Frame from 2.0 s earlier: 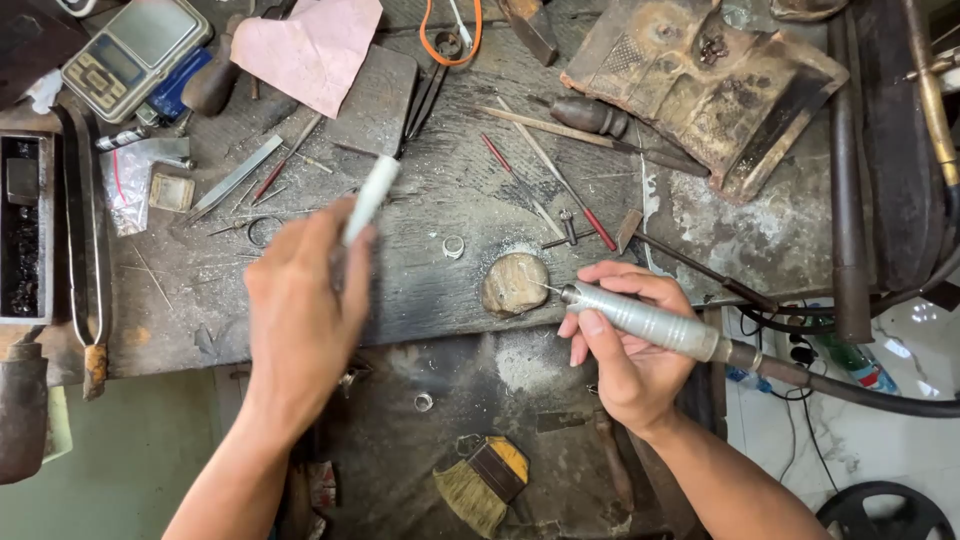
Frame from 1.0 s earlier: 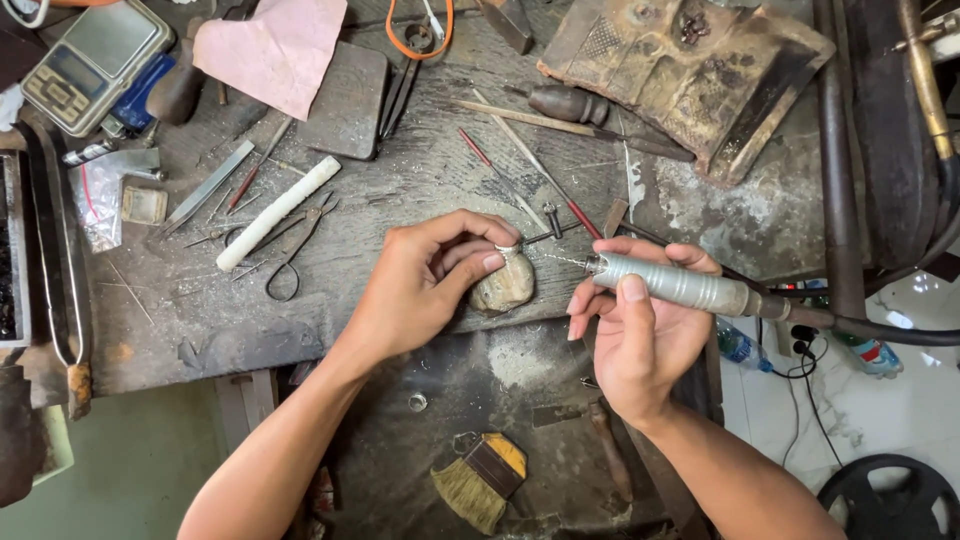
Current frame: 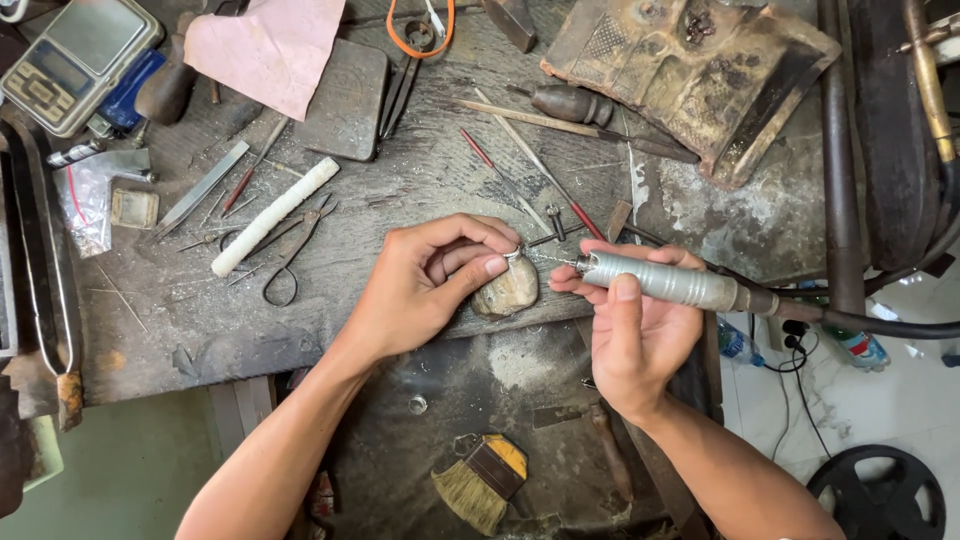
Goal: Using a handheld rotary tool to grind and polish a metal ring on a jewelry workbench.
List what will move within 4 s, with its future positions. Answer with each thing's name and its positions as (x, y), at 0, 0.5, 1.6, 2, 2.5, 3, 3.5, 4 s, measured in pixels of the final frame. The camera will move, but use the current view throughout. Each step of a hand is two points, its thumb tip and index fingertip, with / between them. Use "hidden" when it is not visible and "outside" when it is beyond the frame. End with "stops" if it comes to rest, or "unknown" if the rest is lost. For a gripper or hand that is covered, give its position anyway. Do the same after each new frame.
silver rotary tool handpiece: (662, 280) (638, 283) (629, 279) (628, 279) (628, 280) (630, 279) (639, 283) (652, 295)
left hand: (502, 262)/(510, 255) (504, 262)/(490, 269) (503, 258)/(482, 264) (503, 258)/(485, 262) (503, 258)/(488, 264) (505, 259)/(488, 265) (501, 255)/(484, 264) (507, 266)/(485, 246)
right hand: (617, 280)/(642, 254) (584, 281)/(607, 259) (554, 268)/(577, 250) (553, 270)/(575, 248) (556, 271)/(577, 247) (557, 271)/(576, 247) (570, 272)/(593, 250) (588, 285)/(613, 262)

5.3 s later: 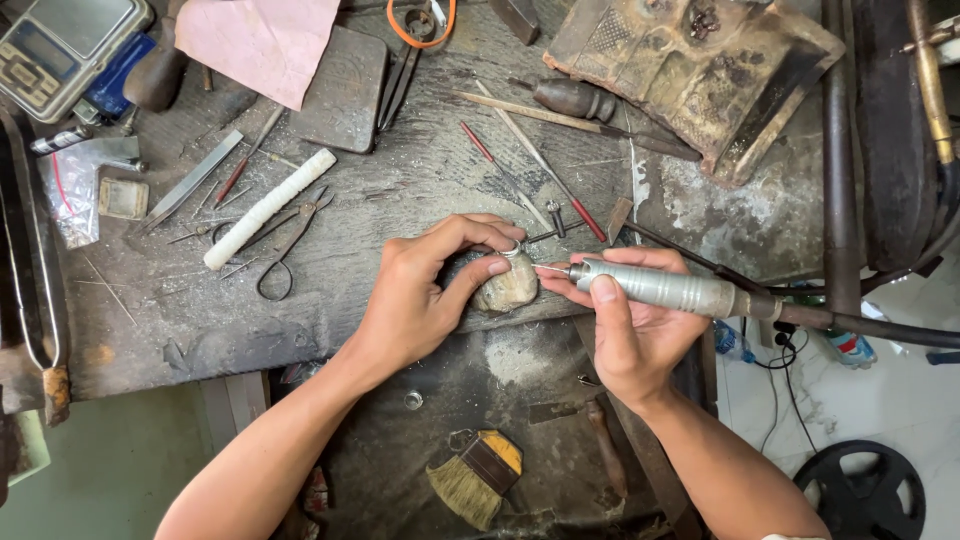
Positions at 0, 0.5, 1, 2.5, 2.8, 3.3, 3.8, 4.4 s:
silver rotary tool handpiece: (655, 287) (653, 284) (654, 284) (639, 285) (638, 286) (629, 288) stops
left hand: (504, 257)/(505, 253) (499, 253)/(507, 249) (506, 260)/(505, 248) (511, 260)/(499, 263) (512, 262)/(495, 260) (508, 259)/(484, 265) stops
right hand: (597, 278)/(614, 257) (596, 276)/(612, 254) (596, 277)/(611, 255) (574, 278)/(599, 254) (573, 277)/(598, 253) (555, 281)/(584, 251) (556, 281)/(579, 254) (552, 284)/(576, 255)

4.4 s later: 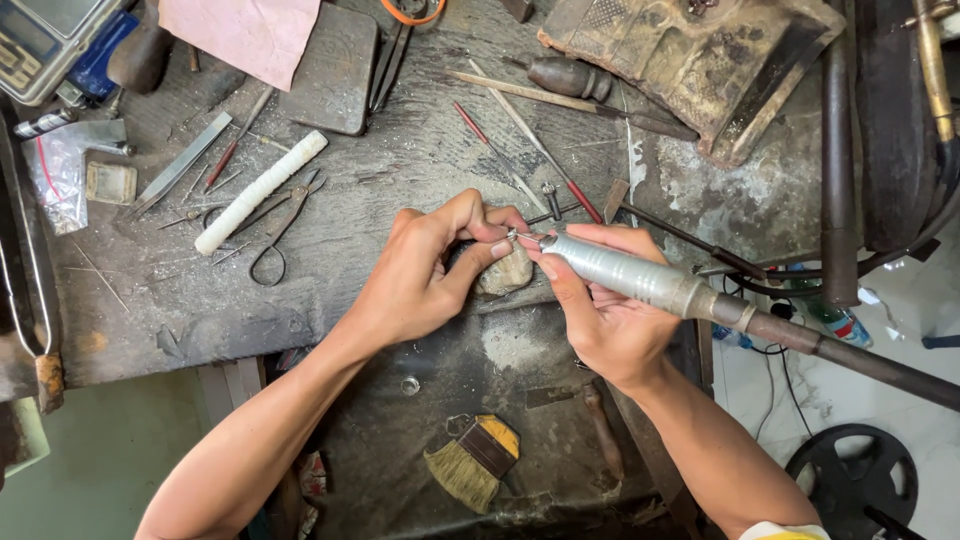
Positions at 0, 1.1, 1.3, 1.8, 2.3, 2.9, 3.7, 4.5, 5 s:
silver rotary tool handpiece: (622, 272) (622, 276) (620, 277) (632, 271) (636, 269) (665, 271) (662, 271) (650, 270) (651, 267)
left hand: (503, 238)/(483, 246) (503, 241)/(478, 248) (500, 244)/(478, 247) (507, 242)/(474, 249) (502, 238)/(495, 229) (495, 229)/(498, 203) (495, 237)/(487, 199) (499, 244)/(479, 206) (498, 243)/(476, 212)
right hand: (547, 264)/(572, 234) (548, 265)/(575, 234) (545, 264)/(573, 236) (559, 263)/(584, 234) (564, 261)/(594, 234) (599, 258)/(626, 234) (594, 260)/(621, 233) (587, 261)/(606, 234) (588, 259)/(607, 232)

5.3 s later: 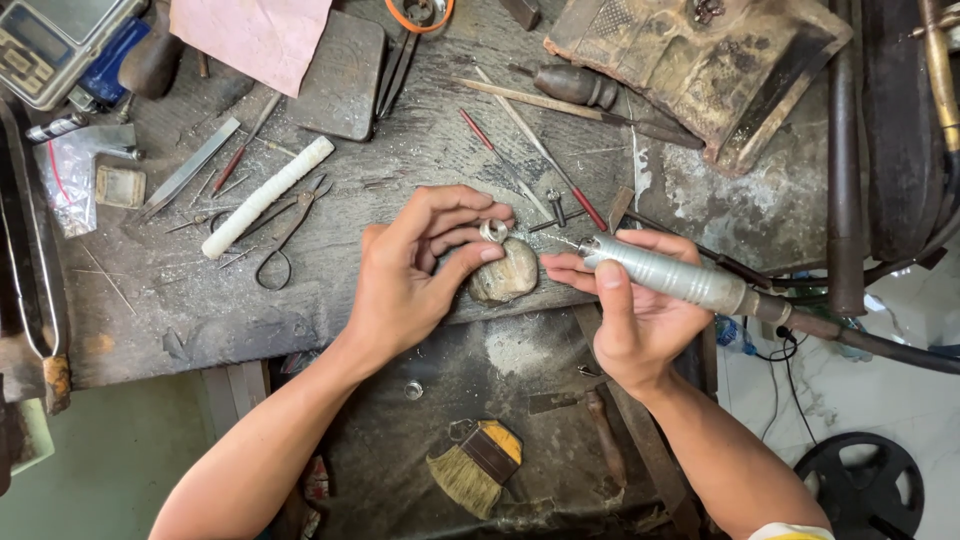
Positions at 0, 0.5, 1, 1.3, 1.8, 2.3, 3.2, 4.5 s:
silver ring: (494, 231) (498, 244) (498, 231) (496, 232) (493, 242) (499, 242) (513, 242) (513, 244)
silver rotary tool handpiece: (663, 272) (662, 269) (661, 261) (662, 260) (661, 260) (658, 260) (649, 269) (636, 273)
left hand: (499, 252)/(484, 207) (506, 258)/(490, 240) (479, 224)/(489, 220) (482, 228)/(493, 219) (501, 257)/(495, 215) (502, 252)/(503, 239) (503, 248)/(504, 248) (503, 249)/(489, 257)

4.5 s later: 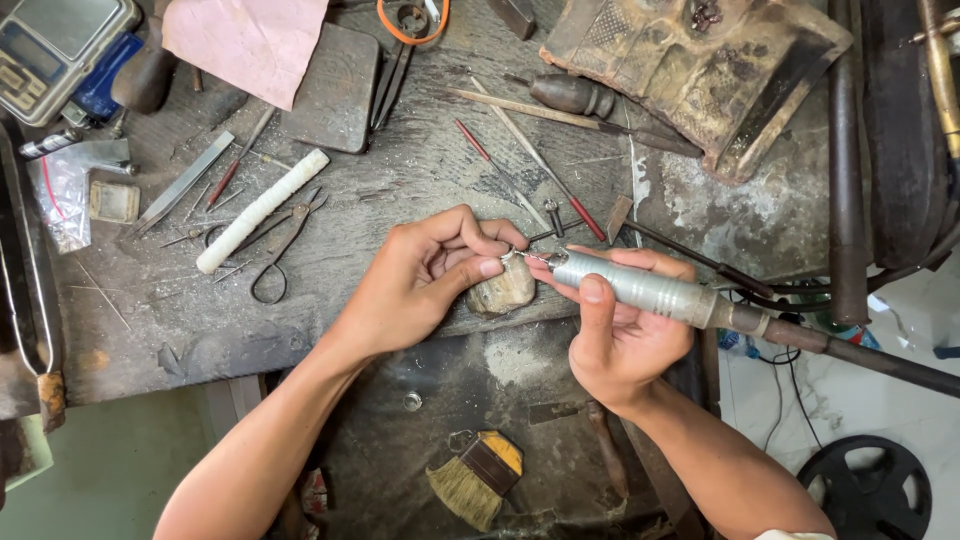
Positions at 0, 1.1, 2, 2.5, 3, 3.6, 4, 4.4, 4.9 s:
left hand: (500, 262)/(486, 270) (502, 259)/(463, 263) (502, 257)/(475, 265) stops

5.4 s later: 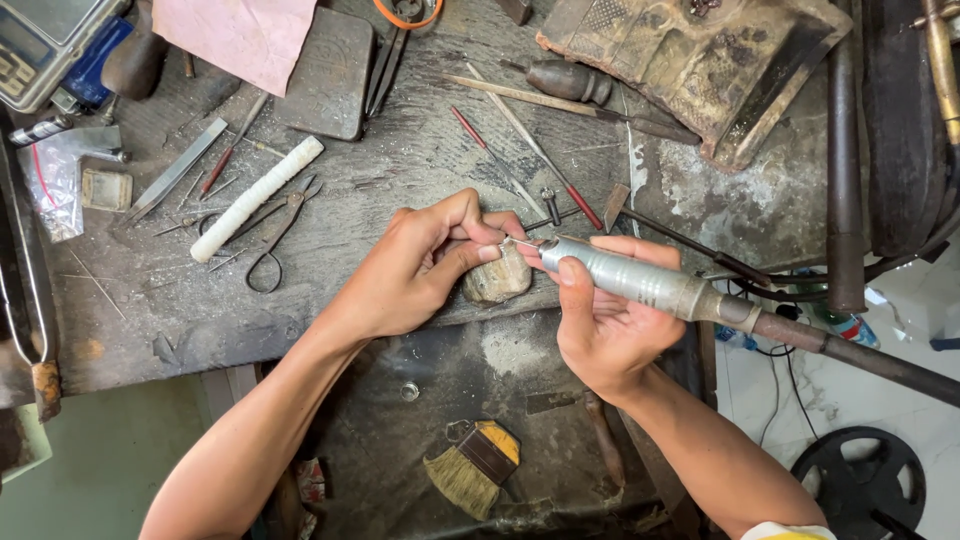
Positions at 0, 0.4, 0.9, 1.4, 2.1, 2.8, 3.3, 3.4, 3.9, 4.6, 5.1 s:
right hand: (565, 258)/(596, 243) (559, 259)/(590, 242) (562, 259)/(586, 242) (562, 261)/(585, 239) (557, 264)/(584, 240) (565, 273)/(596, 249) (564, 272)/(596, 247) (555, 276)/(587, 250) (554, 268)/(583, 245) (565, 271)/(600, 246) (579, 274)/(605, 245)

